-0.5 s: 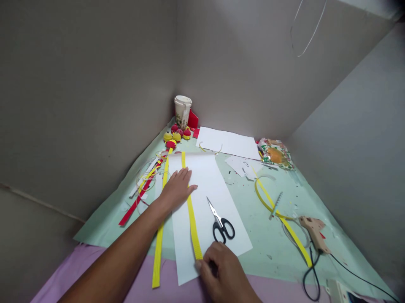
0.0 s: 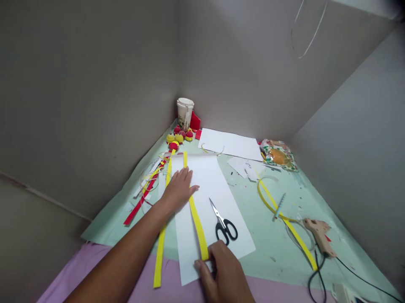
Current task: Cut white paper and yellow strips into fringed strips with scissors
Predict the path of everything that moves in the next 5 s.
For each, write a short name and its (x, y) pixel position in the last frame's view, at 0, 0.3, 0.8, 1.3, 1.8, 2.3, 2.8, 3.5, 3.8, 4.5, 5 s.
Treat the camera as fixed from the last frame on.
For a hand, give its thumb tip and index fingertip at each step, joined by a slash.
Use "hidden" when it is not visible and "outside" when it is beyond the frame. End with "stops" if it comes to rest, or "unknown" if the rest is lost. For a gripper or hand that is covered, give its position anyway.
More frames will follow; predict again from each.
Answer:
yellow strip: (194, 209) (191, 208) (191, 206) (193, 200) (194, 203) (193, 205) (196, 202) (195, 202) (195, 200) (196, 207) (196, 206)
black-handled scissors: (221, 221) (221, 221) (221, 221) (221, 221) (221, 221) (221, 221) (221, 219) (221, 261) (220, 268) (213, 292) (211, 289)
left hand: (197, 186)/(192, 172) (198, 209)/(193, 191) (193, 206)/(191, 190) (180, 250)/(186, 243) (195, 244)/(199, 239) (202, 238)/(201, 232) (202, 231)/(200, 226) (201, 228)/(198, 228) (201, 223)/(198, 226) (203, 234)/(200, 238) (202, 234)/(198, 238)
right hand: (204, 259)/(207, 263) (201, 257)/(204, 241) (199, 261)/(197, 240) (207, 251)/(204, 243) (206, 253)/(202, 247) (219, 250)/(217, 235) (224, 233)/(222, 230) (221, 272)/(215, 253) (219, 281)/(213, 259) (211, 298)/(205, 277) (209, 296)/(203, 276)

